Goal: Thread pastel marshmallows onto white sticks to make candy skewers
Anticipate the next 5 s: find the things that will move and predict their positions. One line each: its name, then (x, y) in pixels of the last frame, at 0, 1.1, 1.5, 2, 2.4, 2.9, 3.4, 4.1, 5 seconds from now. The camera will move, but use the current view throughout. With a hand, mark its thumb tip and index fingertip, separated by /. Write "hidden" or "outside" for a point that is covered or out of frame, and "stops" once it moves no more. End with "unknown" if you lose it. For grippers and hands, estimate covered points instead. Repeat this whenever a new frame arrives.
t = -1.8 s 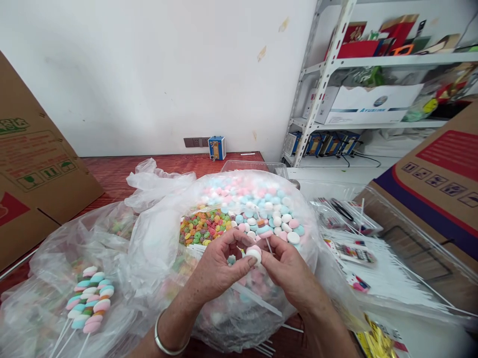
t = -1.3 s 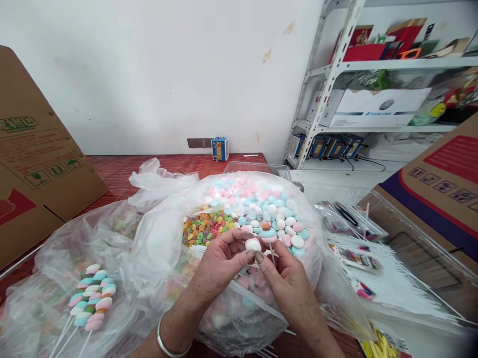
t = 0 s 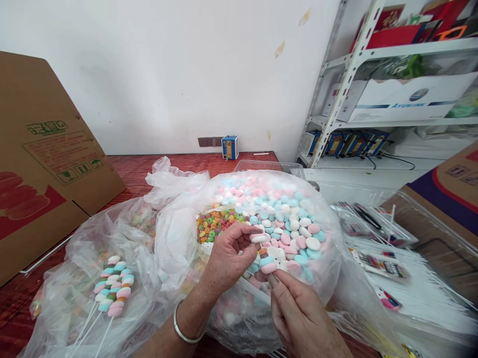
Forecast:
marshmallow skewer on white stick: (267, 266) (248, 246) (230, 251) (233, 249) (239, 242) (237, 247) (240, 245) (239, 246) (251, 251)
white marshmallow: (258, 239) (239, 236) (220, 242) (223, 239) (231, 231) (228, 236) (231, 235) (234, 233) (250, 240)
left hand: (262, 244)/(262, 234) (201, 232)/(208, 236) (205, 227)/(206, 231) (217, 231)/(219, 231) (204, 220)/(209, 218) (214, 230)/(216, 229) (221, 229)/(225, 225) (231, 217)/(233, 209) (242, 229)/(253, 226)
right hand: (266, 274)/(257, 290) (261, 262)/(253, 256) (244, 263)/(237, 262) (247, 262)/(239, 256) (250, 256)/(243, 253) (248, 260)/(241, 257) (253, 262)/(246, 254) (247, 268)/(238, 251) (253, 261)/(243, 268)

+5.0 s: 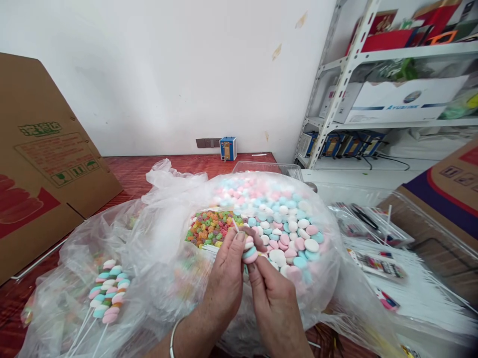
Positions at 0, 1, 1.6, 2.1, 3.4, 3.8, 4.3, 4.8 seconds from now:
marshmallow skewer on white stick: (249, 254) (281, 225) (303, 230) (293, 239) (270, 258) (256, 258) (257, 260) (12, 323)
white marshmallow: (248, 243) (276, 218) (302, 216) (290, 225) (266, 246) (253, 249) hidden hidden
pink and white marshmallow: hidden hidden (280, 239) (261, 229) (259, 229) (250, 230) (251, 237) outside
left hand: (240, 232)/(252, 228) (273, 236)/(279, 239) (279, 231)/(286, 234) (274, 235)/(262, 226) (264, 239)/(261, 228) (248, 216)/(257, 230) (252, 231)/(261, 243) outside/(21, 279)
right hand: (252, 264)/(241, 271) (289, 239)/(284, 243) (287, 240)/(281, 238) (286, 254)/(277, 248) (271, 268)/(256, 278) (261, 282)/(251, 269) (263, 283)/(258, 288) (267, 276)/(266, 264)

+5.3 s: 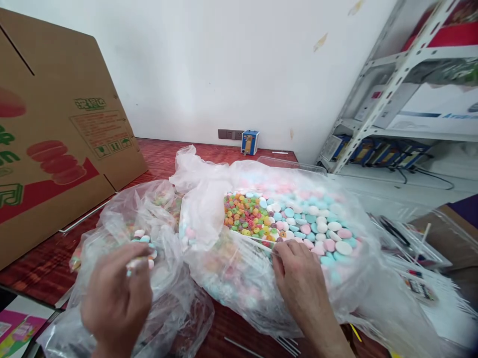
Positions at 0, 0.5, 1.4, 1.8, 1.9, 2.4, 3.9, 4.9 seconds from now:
marshmallow skewer on white stick: (124, 264) (136, 265) stops
pink and white marshmallow: (125, 250) (143, 251) stops
white skewer stick: hidden (260, 228) (335, 251) (290, 251) (311, 251) (322, 228) (315, 233) (299, 240)
pink and blue marshmallow: hidden hidden hidden hidden hidden hidden (291, 246) (280, 237)
left hand: (149, 261)/(150, 253) (228, 230)/(232, 221) (279, 249)/(284, 254) (274, 227)/(282, 228) (279, 222)/(285, 228) (292, 218)/(297, 219) (290, 242)/(292, 232) (288, 240)/(278, 234)
right hand: (277, 254)/(274, 256) (275, 236)/(270, 238) (323, 253)/(332, 241) (312, 268)/(302, 248) (330, 268)/(322, 252) (334, 246)/(328, 245) (290, 238)/(293, 242) (297, 247)/(289, 232)

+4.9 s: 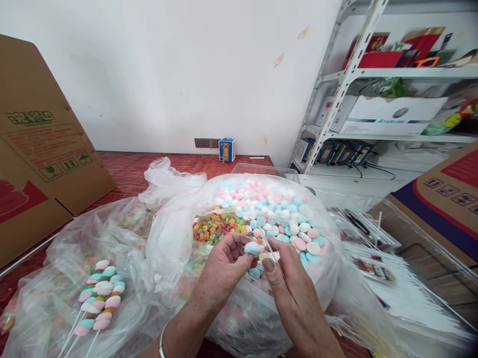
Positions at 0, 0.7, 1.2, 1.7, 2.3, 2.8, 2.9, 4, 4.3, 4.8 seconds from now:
white skewer stick: (270, 249) (259, 264) (262, 264) (263, 247) (245, 234) (246, 238) (246, 238) (252, 248) (249, 250) (254, 251)
pink and blue marshmallow: (252, 249) (245, 239) (254, 249) (260, 243) (243, 232) (243, 235) (243, 234) (249, 244) (246, 246) (251, 248)
left hand: (259, 251)/(251, 245) (253, 244)/(246, 236) (255, 257)/(260, 246) (225, 223)/(235, 221) (229, 219)/(228, 222) (237, 222)/(234, 225) (237, 224)/(237, 226) (222, 235)/(227, 238) (228, 229)/(232, 227) (249, 237)/(243, 226)
right hand: (268, 257)/(262, 241) (271, 282)/(263, 265) (272, 281)/(264, 270) (272, 260)/(267, 260) (257, 247)/(255, 252) (259, 250)/(255, 256) (258, 249)/(254, 255) (260, 258)/(260, 266) (259, 261)/(258, 269) (269, 272)/(258, 251)

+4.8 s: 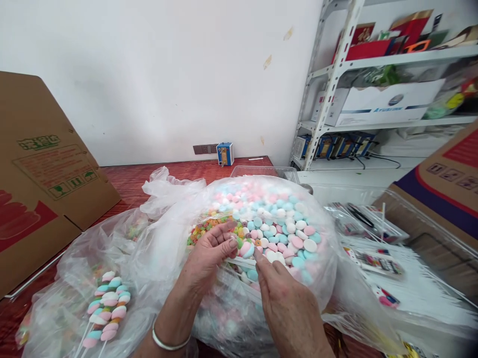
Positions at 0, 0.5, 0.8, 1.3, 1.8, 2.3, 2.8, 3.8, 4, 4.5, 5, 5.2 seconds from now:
white skewer stick: (250, 253) (274, 244) (265, 222) (265, 219) (278, 219) (271, 237) (268, 241) (265, 279) (266, 280) (260, 264) (254, 256) (251, 254)
pink and blue marshmallow: (247, 250) (272, 241) (264, 219) (263, 216) (277, 215) (270, 233) (267, 236) (266, 280) (266, 279) (260, 264) (256, 258) (254, 257)
blue and white marshmallow: hidden hidden hidden hidden (259, 230) (259, 249) (257, 251) (249, 244) (253, 248) (251, 247) (244, 243) (240, 243)
green gummy candy: (240, 243) (264, 234) (258, 215) (256, 213) (272, 208) (263, 225) (263, 227) (259, 267) (260, 265) (255, 255) (249, 251) (246, 250)
left hand: (241, 239)/(238, 229) (257, 229)/(261, 235) (251, 222)/(259, 225) (252, 230)/(262, 226) (260, 230)/(259, 225) (265, 252)/(255, 244) (262, 258)/(261, 239) (252, 250)/(249, 241) (255, 254)/(253, 244) (240, 253)/(247, 235) (222, 231)/(228, 227) (233, 233)/(234, 227)
right hand: (266, 273)/(254, 252) (278, 249)/(275, 260) (272, 231)/(267, 233) (270, 225)/(266, 226) (277, 224)/(274, 232) (267, 241)/(263, 245) (260, 247)/(258, 251) (265, 293)/(270, 328) (264, 290)/(264, 318) (265, 273)/(264, 290) (264, 268)/(262, 278) (261, 268)/(260, 279)

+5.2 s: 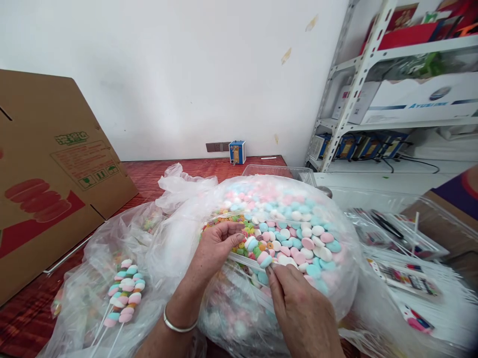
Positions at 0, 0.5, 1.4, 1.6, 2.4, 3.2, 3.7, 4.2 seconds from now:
left hand: (245, 234)/(245, 227) (229, 228)/(240, 223) (251, 242)/(255, 240) (248, 241)/(251, 239) (238, 221)/(245, 225) (253, 231)/(252, 232) (223, 223)/(231, 221) (232, 219)/(237, 217)
right hand: (272, 272)/(271, 283) (277, 272)/(275, 284) (281, 275)/(273, 286) (278, 283)/(267, 265) (274, 272)/(273, 282) (276, 277)/(275, 287) (276, 280)/(275, 291) (277, 274)/(275, 286)

